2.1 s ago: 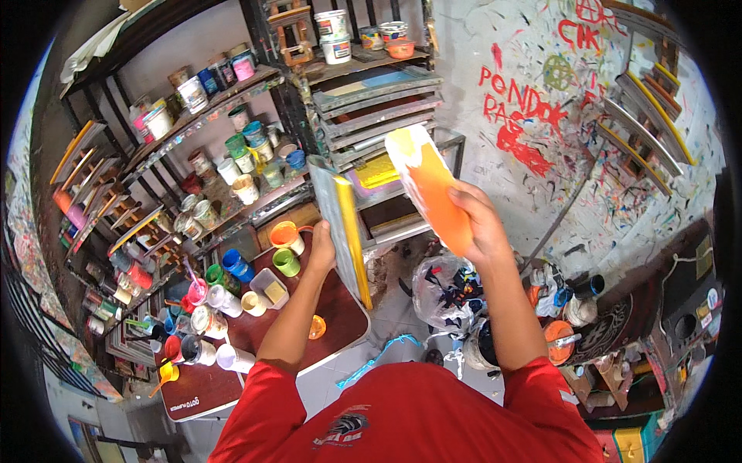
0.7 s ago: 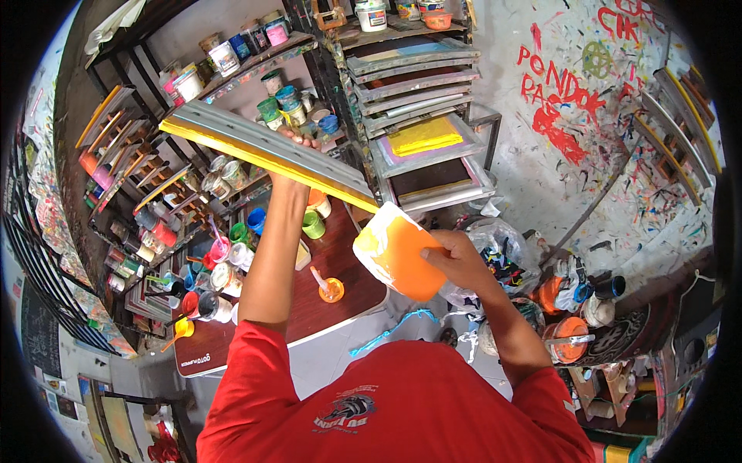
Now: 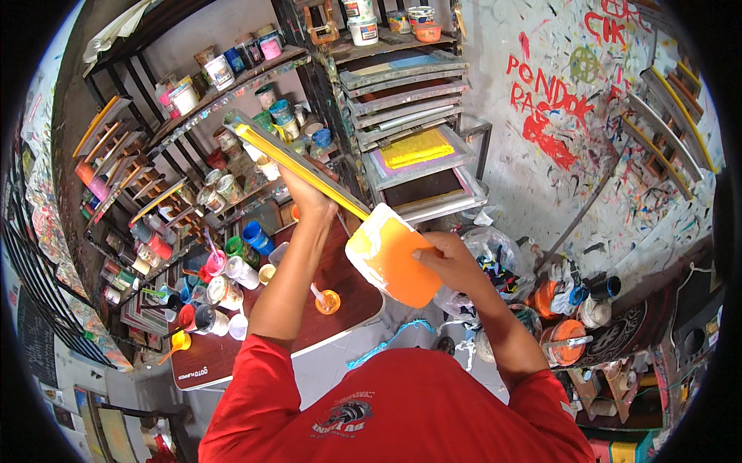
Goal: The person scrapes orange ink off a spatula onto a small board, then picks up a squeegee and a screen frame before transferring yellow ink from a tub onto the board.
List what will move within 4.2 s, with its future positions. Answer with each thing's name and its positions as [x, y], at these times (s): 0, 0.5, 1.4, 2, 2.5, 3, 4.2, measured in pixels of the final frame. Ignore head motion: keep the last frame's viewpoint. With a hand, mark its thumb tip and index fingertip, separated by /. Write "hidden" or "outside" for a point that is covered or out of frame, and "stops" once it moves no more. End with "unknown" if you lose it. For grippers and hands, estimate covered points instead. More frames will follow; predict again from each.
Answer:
metal squeegee with yellow blade: [297, 164] [324, 171] [270, 165] [313, 177] [337, 187] [345, 164] [564, 207]
flat orange scraper card: [394, 256] [385, 238] [387, 281] [401, 253] [431, 227] [445, 229] [643, 262]
left hand: [287, 157]/[312, 166] [305, 174]/[330, 169] [290, 142]/[296, 147] [285, 179]/[318, 163] [309, 186]/[334, 178] [323, 178]/[326, 172] [561, 216]/[560, 209]
right hand: [416, 255]/[410, 250] [410, 237]/[402, 231] [406, 277]/[397, 273] [420, 257]/[409, 248] [447, 234]/[435, 226] [460, 237]/[453, 231] [642, 267]/[640, 258]

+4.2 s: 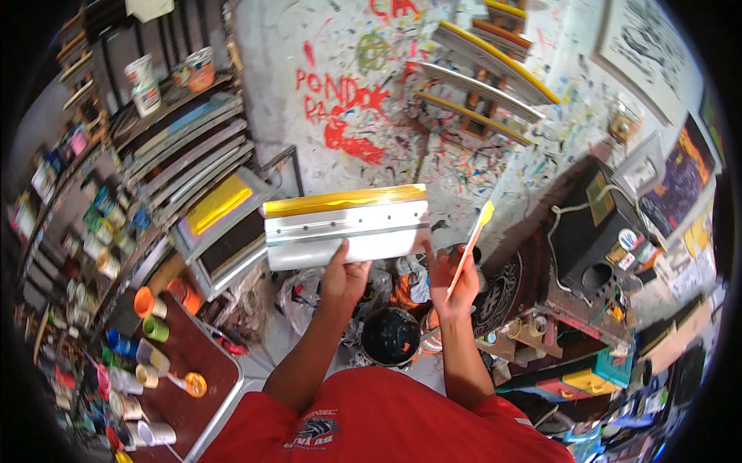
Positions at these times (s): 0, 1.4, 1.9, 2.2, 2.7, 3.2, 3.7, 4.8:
metal squeegee with yellow blade: [347, 227] [291, 273] [306, 269] [325, 288] [341, 314] [330, 311] [240, 309] [46, 136]
flat orange scraper card: [468, 251] [382, 247] [397, 238] [404, 251] [412, 266] [399, 254] [332, 246] [376, 293]
left hand: [342, 240]/[345, 230] [299, 300]/[286, 289] [280, 300]/[276, 287] [300, 321]/[290, 309] [313, 360]/[311, 344] [307, 356]/[303, 347] [216, 358]/[212, 340] [69, 143]/[63, 134]
right hand: [469, 257]/[461, 249] [382, 255]/[375, 251] [400, 247]/[394, 244] [407, 259]/[402, 258] [417, 274]/[407, 271] [404, 262]/[394, 260] [333, 261]/[320, 248] [378, 303]/[371, 297]

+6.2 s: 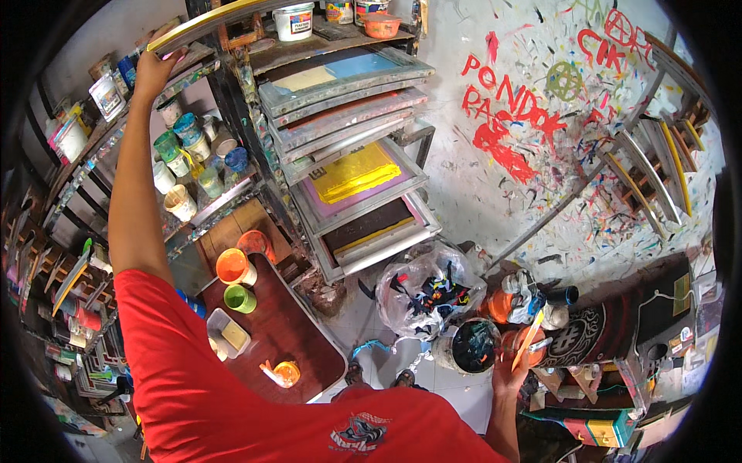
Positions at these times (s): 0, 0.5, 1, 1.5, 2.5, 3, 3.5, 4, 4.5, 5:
metal squeegee with yellow blade: [220, 16] [187, 35] stops
flat orange scraper card: [527, 339] [518, 335] [467, 306] [350, 413] outside outside outside outside outside hidden
tub of yellow ink: [147, 426] [147, 426] [147, 426] [147, 426] [147, 426] [147, 426] [147, 422] [148, 445] outside hidden
long-handled orange spatula: [145, 446] [145, 446] [145, 446] [145, 446] [145, 446] [145, 446] [144, 444] [141, 462] hidden hidden
left hand: [182, 47]/[172, 28] [181, 119]/[164, 115] [316, 403]/[310, 396] outside outside [175, 437]/[156, 428] [166, 424]/[153, 418] [167, 448]/[159, 441] outside/[120, 459] outside/[104, 461]
right hand: [527, 350]/[524, 338] [520, 345]/[513, 339] [481, 317]/[473, 307] [367, 417]/[356, 407] outside outside outside outside unknown

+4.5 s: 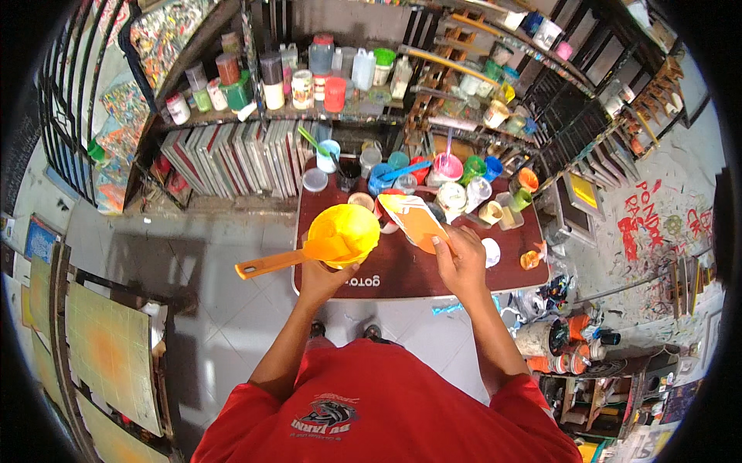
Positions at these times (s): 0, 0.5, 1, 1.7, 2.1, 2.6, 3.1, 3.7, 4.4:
flat orange scraper card: [414, 222] [433, 214] [436, 212] [449, 194] [443, 197] [433, 205] [449, 202] [434, 207] [448, 306]
tub of yellow ink: [344, 235] [362, 217] [373, 218] [370, 215] [370, 215] [377, 209] [374, 211] [383, 213] [319, 252]
long-handled orange spatula: [293, 257] [287, 245] [296, 275] [284, 245] [291, 232] [296, 226] [306, 229] [322, 235] [293, 262]
left hand: [355, 265]/[330, 234] [369, 249]/[354, 214] [381, 253]/[351, 196] [375, 251]/[365, 215] [383, 250]/[373, 215] [383, 243]/[373, 206] [380, 248]/[360, 204] [390, 247]/[361, 198] [328, 270]/[309, 251]
right hand: [438, 239]/[437, 231] [455, 234]/[457, 221] [460, 237]/[456, 221] [471, 215]/[472, 205] [462, 219]/[463, 211] [453, 225]/[452, 213] [472, 217]/[473, 209] [461, 230]/[456, 219] [461, 315]/[461, 312]

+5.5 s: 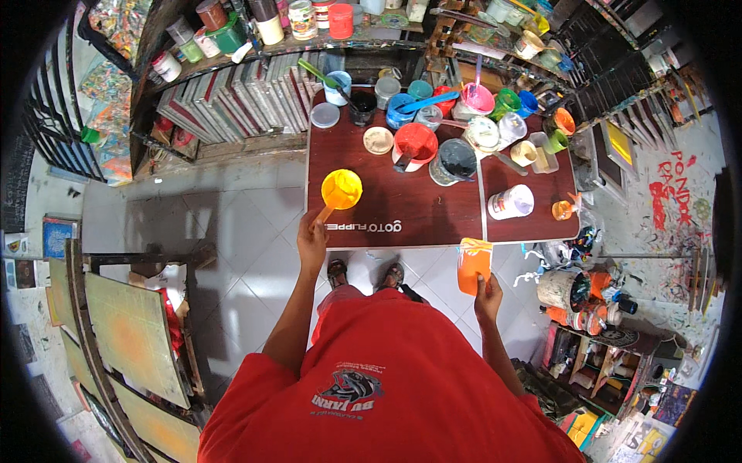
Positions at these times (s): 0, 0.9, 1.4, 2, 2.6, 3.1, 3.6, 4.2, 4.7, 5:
flat orange scraper card: [474, 266] [454, 255] [434, 248] [375, 238] [348, 228] [341, 216] [344, 207] [368, 206] [373, 190] [372, 187]
long-handled orange spatula: [327, 211] [331, 188] [324, 193] [318, 211] [327, 234] [325, 232] [321, 233] [319, 225] [329, 220] [332, 219]
left hand: [321, 222]/[316, 214] [328, 183]/[325, 181] [307, 195]/[310, 189] [309, 238]/[309, 238] [323, 248]/[329, 250] [326, 249]/[332, 244] [315, 261]/[321, 258] [306, 261]/[311, 260] [321, 241]/[320, 251] [324, 239]/[324, 248]
right hand: [481, 277]/[478, 272] [463, 268]/[461, 263] [445, 258]/[443, 256] [388, 242]/[379, 242] [361, 230]/[358, 231] [351, 218]/[349, 221] [359, 210]/[356, 212] [378, 207]/[379, 207] [386, 202]/[386, 196] [384, 200]/[384, 193]

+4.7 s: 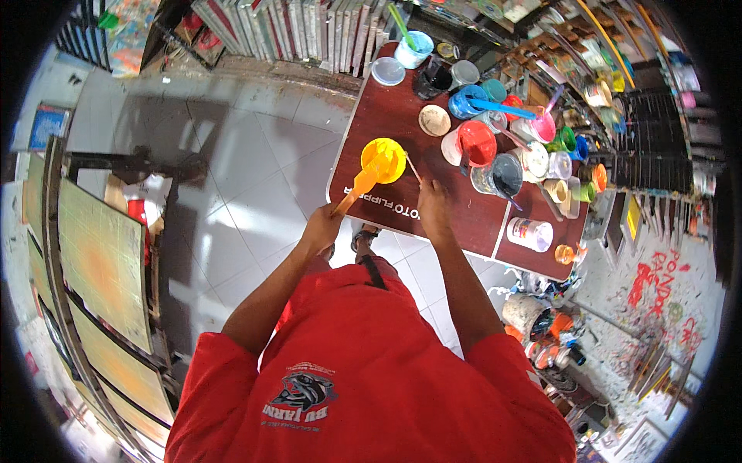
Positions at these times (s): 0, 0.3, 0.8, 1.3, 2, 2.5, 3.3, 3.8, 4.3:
flat orange scraper card: [414, 170] [413, 166] [417, 165] [424, 185] [423, 194] [431, 200] [386, 212] [381, 197] [402, 186]
long-handled orange spatula: [359, 188] [363, 187] [361, 186] [361, 182] [359, 187] [361, 183] [357, 187] [345, 197] [332, 178]
left hand: [345, 208]/[338, 217] [348, 206]/[343, 214] [348, 204]/[345, 212] [343, 205]/[339, 212] [341, 209]/[338, 217] [336, 206]/[336, 212] [338, 223]/[337, 219] [324, 224]/[327, 218] [306, 216]/[308, 212]
right hand: [423, 188]/[425, 182] [421, 185]/[423, 177] [427, 182]/[427, 177] [435, 186]/[438, 184] [429, 190]/[430, 185] [438, 197]/[440, 195] [401, 214]/[389, 210] [395, 199]/[391, 201] [417, 188]/[410, 189]

